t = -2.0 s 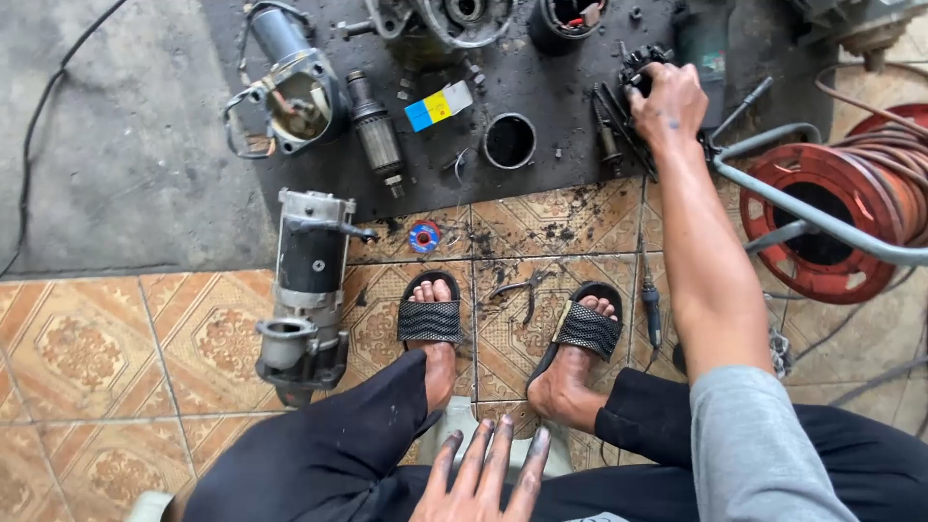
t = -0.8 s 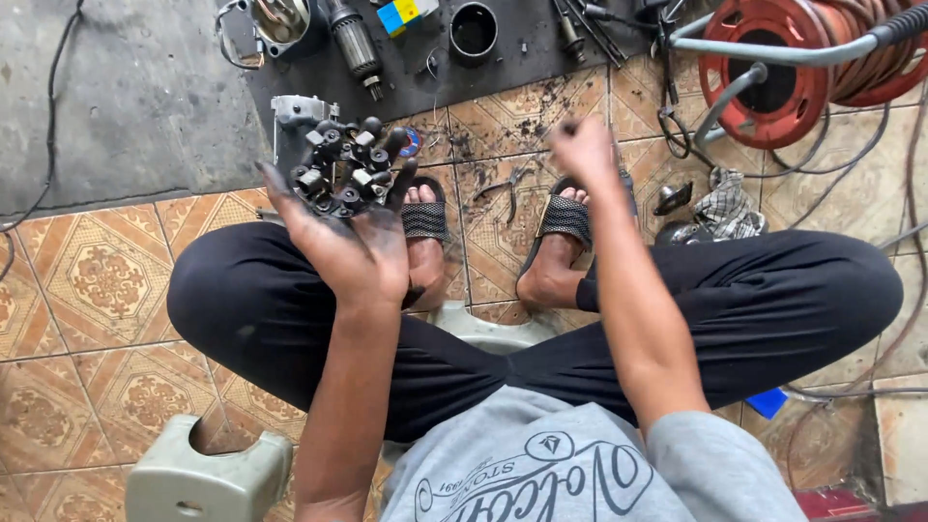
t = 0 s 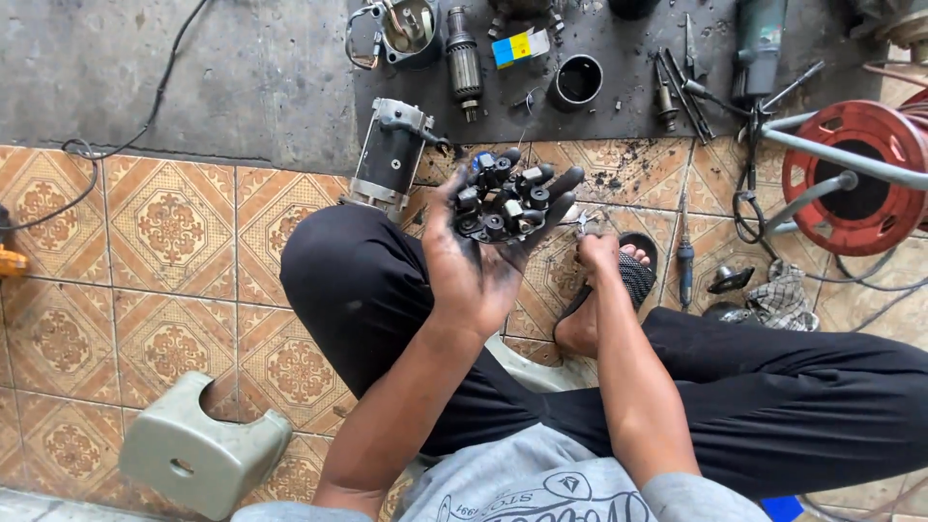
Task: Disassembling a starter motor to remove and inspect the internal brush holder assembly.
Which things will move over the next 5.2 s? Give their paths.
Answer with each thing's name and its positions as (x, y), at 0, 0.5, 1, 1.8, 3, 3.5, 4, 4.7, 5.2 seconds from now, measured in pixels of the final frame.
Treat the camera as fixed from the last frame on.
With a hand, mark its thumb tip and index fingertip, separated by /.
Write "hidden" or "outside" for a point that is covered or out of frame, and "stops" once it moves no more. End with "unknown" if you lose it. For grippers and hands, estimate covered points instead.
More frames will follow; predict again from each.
round black brush holder assembly: (500, 197) (500, 200) (499, 203) (511, 209) (535, 211) (545, 208) (550, 208) (550, 204) (556, 213)
needle-nose pliers: (583, 225) (631, 152) (588, 269) (573, 289) (558, 281) (565, 278) (570, 280) (564, 272) (572, 273)
left hand: (463, 165)/(506, 157) (448, 169)/(532, 155) (444, 168)/(515, 169) (473, 181)/(516, 171) (496, 190)/(500, 163) (507, 192)/(519, 160) (514, 194)/(527, 162) (514, 190)/(524, 168) (516, 182)/(545, 182)
right hand: (580, 238)/(585, 239) (649, 157)/(624, 163) (615, 287)/(589, 270) (591, 307)/(582, 338) (574, 292)/(571, 337) (582, 289)/(579, 330) (580, 282)/(578, 323) (570, 283)/(557, 314) (574, 283)/(566, 302)

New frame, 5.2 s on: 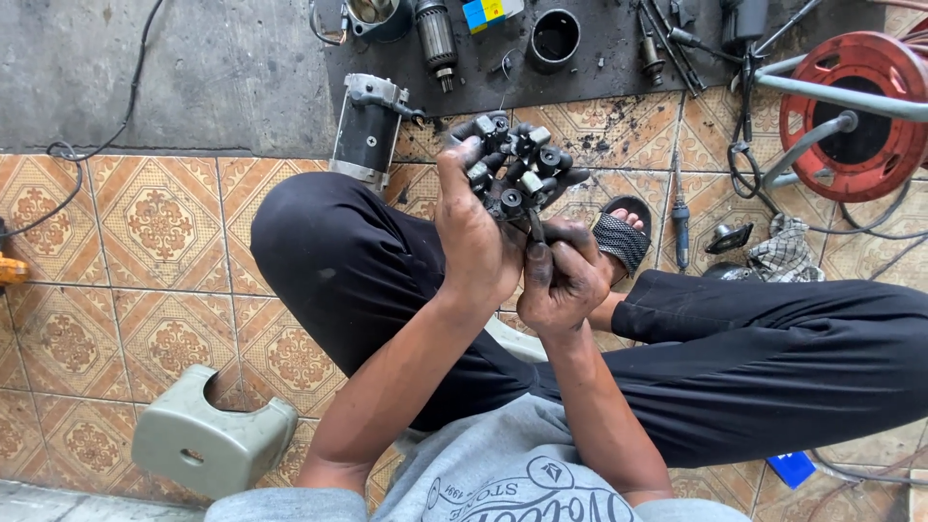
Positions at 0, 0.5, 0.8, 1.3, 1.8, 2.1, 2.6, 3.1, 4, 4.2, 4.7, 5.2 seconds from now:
round black brush holder assembly: (510, 168) (511, 167) (517, 166) (531, 169) (516, 167) (521, 190) (531, 197) (532, 207) (524, 215) (535, 218) (539, 222) (524, 194)
needle-nose pliers: (536, 232) (539, 243) (546, 239) (554, 236) (683, 234) (639, 251) (601, 239) (600, 236) (594, 240) (601, 245) (602, 248) (587, 249)
left hand: (464, 137)/(496, 135) (520, 184)/(490, 165) (505, 170)/(498, 152) (498, 159)/(507, 145) (489, 143)/(493, 138) (488, 146)/(525, 134) (492, 154)/(506, 122) (517, 159)/(533, 129) (532, 171)/(538, 184) (540, 173)/(538, 204) (539, 175)/(550, 196) (495, 149)/(534, 155)
right hand: (536, 241)/(534, 264) (558, 246)/(561, 291) (562, 238)/(560, 286) (562, 240)/(541, 257) (702, 246)/(649, 294) (660, 267)/(664, 303) (607, 248)/(646, 262) (613, 251)/(652, 249) (595, 243)/(629, 256) (603, 251)/(627, 258) (601, 254)/(627, 259) (595, 254)/(606, 296)

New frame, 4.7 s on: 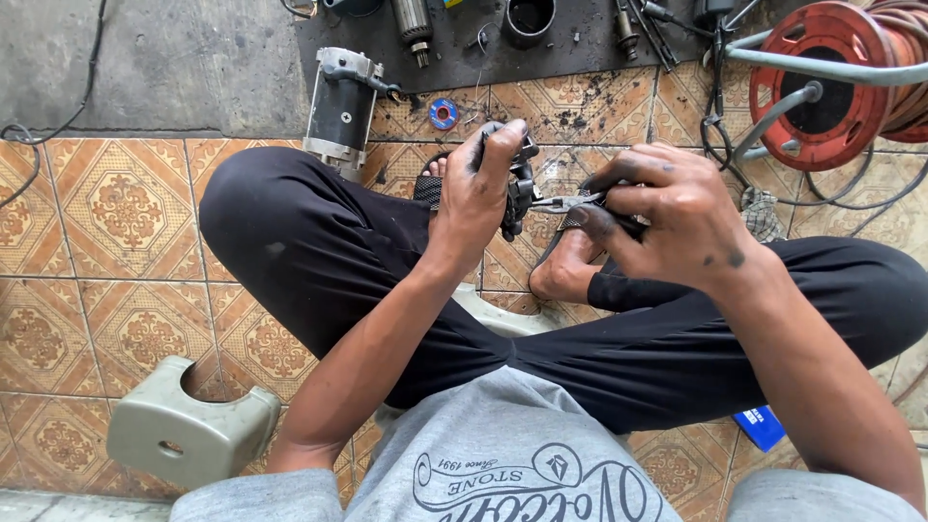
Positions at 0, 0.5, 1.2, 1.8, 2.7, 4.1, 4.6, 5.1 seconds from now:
round black brush holder assembly: (515, 180) (499, 152) (488, 157) (486, 157) (496, 146) (505, 149) (511, 160) (495, 154)
needle-nose pliers: (577, 204) (562, 205) (550, 204) (542, 208) (538, 194) (545, 206) (542, 215) (531, 215)
left hand: (513, 128)/(525, 156) (469, 104)/(508, 112) (455, 126)/(489, 100) (449, 135)/(476, 103) (466, 117)/(493, 99) (509, 119)/(522, 114) (518, 122)/(529, 137) (487, 121)/(505, 120)
right hand: (576, 210)/(602, 215) (570, 208)/(582, 252) (559, 207)/(572, 261) (547, 204)/(556, 252) (546, 196)/(556, 243) (556, 205)/(562, 258) (550, 213)/(556, 256) (542, 214)/(540, 258)

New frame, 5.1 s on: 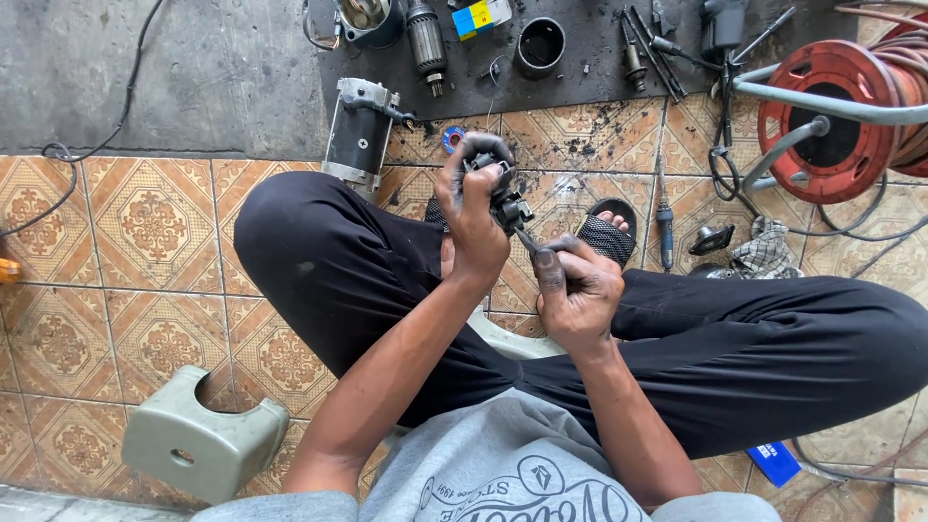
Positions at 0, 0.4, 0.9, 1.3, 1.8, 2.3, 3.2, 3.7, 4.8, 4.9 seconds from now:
round black brush holder assembly: (500, 191) (504, 193) (517, 211) (523, 234) (525, 247) (528, 241) (524, 216) (547, 220) (510, 215) (511, 215)
needle-nose pliers: (534, 248) (538, 243) (556, 248) (558, 266) (559, 280) (554, 288) (610, 269) (605, 275) (588, 263) (586, 263)
left hand: (493, 162)/(510, 160) (491, 166)/(509, 160) (513, 172)/(523, 178) (533, 196)/(538, 213) (543, 212)/(543, 231) (558, 207)/(546, 225) (470, 190)/(543, 145) (508, 217)/(532, 202) (480, 177)/(536, 174) (482, 176)/(538, 175)
right hand: (544, 248)/(543, 290) (551, 244)/(542, 286) (570, 246)/(582, 301) (579, 267)/(602, 317) (573, 280)/(587, 328) (566, 288)/(581, 331) (556, 256)/(605, 302) (558, 258)/(590, 276) (608, 264)/(605, 305) (603, 266)/(602, 306)

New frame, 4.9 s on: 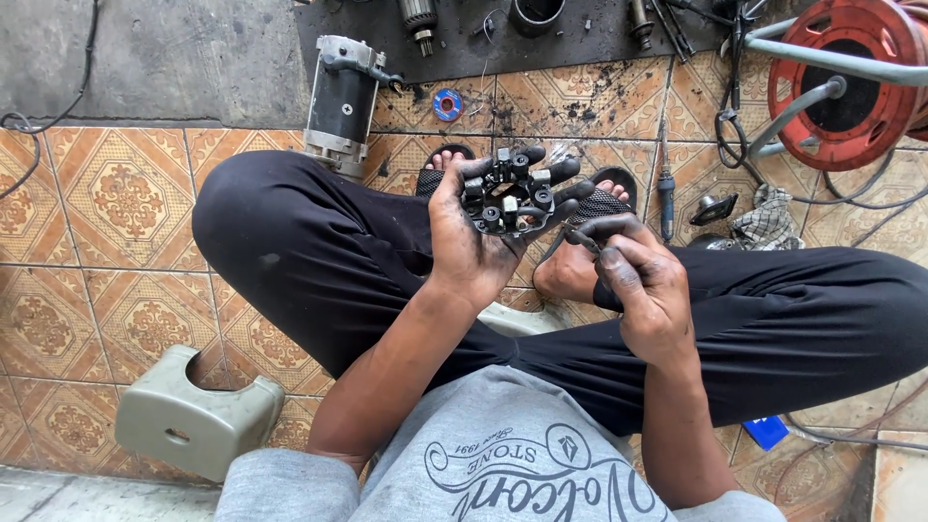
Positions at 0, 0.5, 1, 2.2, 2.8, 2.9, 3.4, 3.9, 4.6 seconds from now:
needle-nose pliers: (589, 244) (564, 251) (539, 243) (541, 240) (539, 242) (541, 244) (582, 237) (579, 224) (609, 205)
left hand: (476, 148)/(537, 146) (475, 156)/(521, 146) (479, 169)/(483, 129) (473, 166)/(470, 139) (479, 175)/(470, 143) (469, 193)/(460, 161) (471, 161)/(476, 145) (498, 152)/(559, 169) (475, 146)/(522, 144)
right hand: (608, 247)/(606, 289) (578, 255)/(588, 297) (558, 246)/(552, 295) (562, 241)/(557, 295) (560, 241)/(567, 295) (558, 233)/(570, 293) (599, 247)/(617, 275) (597, 232)/(615, 234) (633, 216)/(640, 215)

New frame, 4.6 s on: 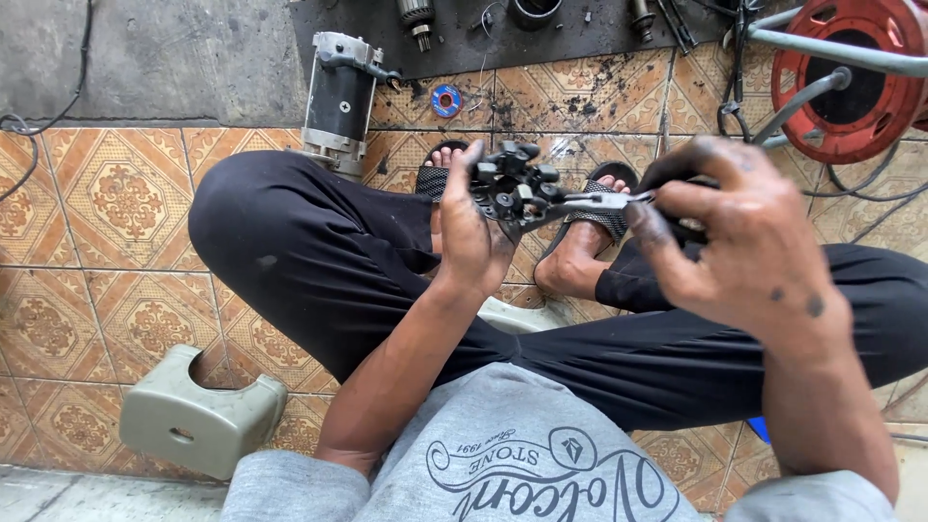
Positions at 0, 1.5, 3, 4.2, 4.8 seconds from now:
round black brush holder assembly: (515, 184) (500, 182) (372, 170) (525, 188) (536, 170)
needle-nose pliers: (612, 203) (556, 214) hidden (553, 169) (553, 169)
left hand: (475, 144)/(523, 141) (449, 160)/(442, 142) (333, 160)/(373, 147) (496, 159)/(527, 154) (504, 139)/(541, 133)
right hand: (637, 214)/(644, 213) (566, 225)/(583, 236) (705, 425)/(676, 431) outside outside

